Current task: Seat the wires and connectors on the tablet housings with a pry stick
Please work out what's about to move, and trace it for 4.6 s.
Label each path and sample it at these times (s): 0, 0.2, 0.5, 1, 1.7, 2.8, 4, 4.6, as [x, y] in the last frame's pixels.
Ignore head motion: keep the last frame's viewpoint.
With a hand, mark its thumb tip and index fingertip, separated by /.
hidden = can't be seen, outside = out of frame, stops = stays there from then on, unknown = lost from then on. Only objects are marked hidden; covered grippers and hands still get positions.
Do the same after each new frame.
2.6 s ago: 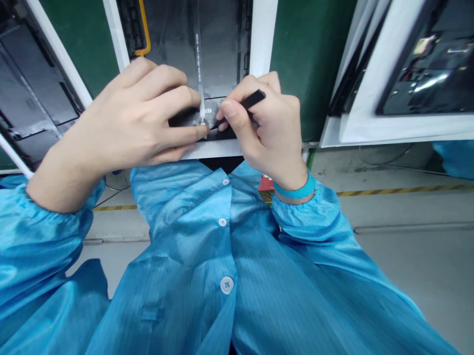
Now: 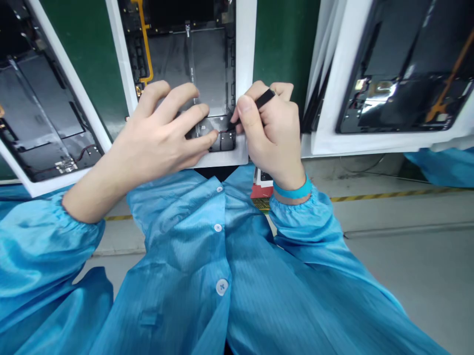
black pry stick: [250, 109] [256, 109] [246, 115] [252, 115] [242, 122] [242, 119] [239, 120] [232, 127]
left hand: [205, 147]/[215, 139] [206, 143]/[210, 140] [205, 143]/[210, 134] [206, 141]/[211, 133] [206, 142]/[210, 135] [198, 149]/[208, 139] [205, 148]/[207, 139] [204, 152]/[199, 143]
right hand: [241, 95]/[233, 126] [252, 95]/[233, 124] [237, 107]/[227, 125] [242, 107]/[230, 125] [225, 116]/[224, 129] [232, 108]/[223, 132] [225, 112]/[222, 134] [218, 124]/[217, 138]

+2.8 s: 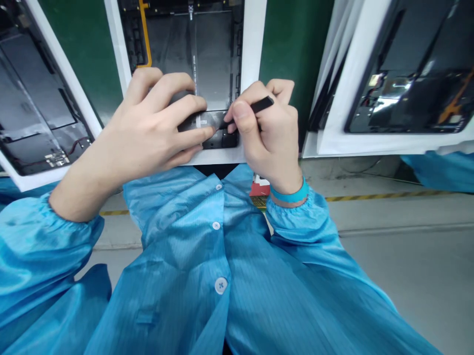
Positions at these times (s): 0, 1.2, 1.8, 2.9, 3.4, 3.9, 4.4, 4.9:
black pry stick: [247, 113] [243, 115] [236, 123] [246, 112] [253, 109] [252, 109] [249, 111] [266, 113]
left hand: [198, 145]/[209, 135] [206, 144]/[208, 134] [205, 149]/[199, 138] [204, 145]/[206, 138] [201, 145]/[207, 135] [212, 144]/[212, 132] [214, 154]/[209, 133] [210, 152]/[214, 125]
right hand: [237, 100]/[226, 127] [229, 105]/[224, 130] [221, 119]/[219, 134] [235, 105]/[225, 123] [248, 95]/[227, 121] [244, 96]/[228, 124] [239, 99]/[228, 126] [262, 99]/[238, 124]

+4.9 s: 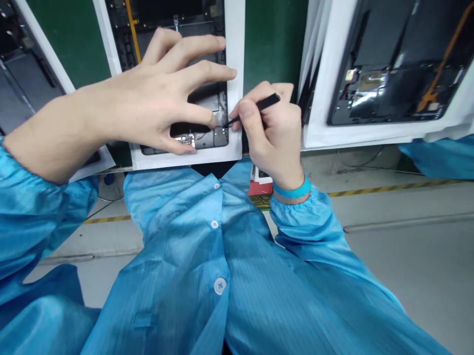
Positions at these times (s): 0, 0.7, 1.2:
black pry stick: [250, 111] [247, 112] [259, 107]
left hand: [202, 151]/[206, 126] [201, 154]/[207, 132] [198, 157]/[213, 135]
right hand: [244, 99]/[227, 124] [239, 102]/[224, 124] [260, 87]/[233, 116]

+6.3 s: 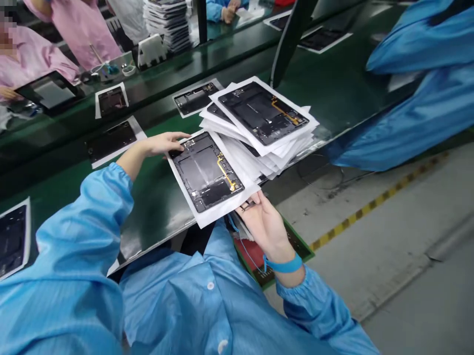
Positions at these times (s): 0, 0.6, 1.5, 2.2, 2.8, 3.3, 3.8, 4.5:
black pry stick: [250, 204] [221, 233] [191, 217] [160, 220] [157, 223] [163, 224] [164, 223] [160, 230]
black tablet housing on white sheet: [205, 171] [223, 167] stops
black tablet housing on white sheet: [111, 142] [102, 144] [103, 148] [112, 213] [140, 211] stops
left hand: [188, 151]/[193, 138] [102, 142]/[99, 146] [96, 151]/[92, 153] [116, 230]/[86, 221] [152, 258]/[151, 249] [157, 257]/[160, 246] stops
right hand: [259, 181]/[258, 201] [226, 229]/[215, 241] [191, 213]/[185, 226] [160, 204]/[159, 215] [153, 220]/[153, 230] [156, 222]/[161, 231] [155, 223]/[162, 230] [152, 229]/[159, 237]

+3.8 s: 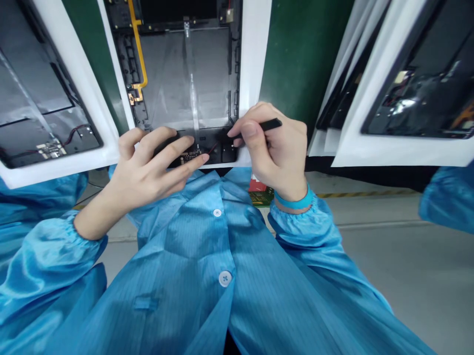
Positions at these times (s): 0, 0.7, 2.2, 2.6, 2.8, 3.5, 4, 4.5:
black pry stick: [252, 132] [241, 145] [233, 148] [228, 148] [237, 138] [248, 135] [244, 132] [246, 130]
left hand: [193, 176]/[197, 156] [198, 178]/[201, 158] [187, 172]/[201, 160] [187, 170]/[200, 159] [190, 169]/[202, 157] [192, 170]/[210, 152] stops
right hand: [243, 126]/[225, 140] [232, 138]/[219, 153] [220, 148]/[210, 153] [215, 150]/[207, 152] [223, 136]/[216, 145] [240, 132]/[223, 146] [229, 129]/[222, 144] [242, 124]/[225, 141]

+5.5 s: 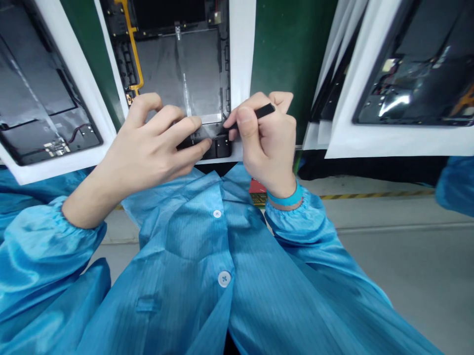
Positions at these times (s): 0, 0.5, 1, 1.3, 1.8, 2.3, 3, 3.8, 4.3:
black pry stick: [245, 121] [246, 122] [246, 122] [240, 124] [237, 129] [237, 132] [242, 127] [236, 130] [235, 132]
right hand: [243, 107]/[223, 133] [245, 110]/[225, 135] [239, 115]/[228, 136] [232, 118]/[220, 136] [225, 122]/[218, 138] [226, 132]/[216, 142] [236, 127]/[216, 140] [234, 123]/[214, 140] [232, 126]/[212, 139]

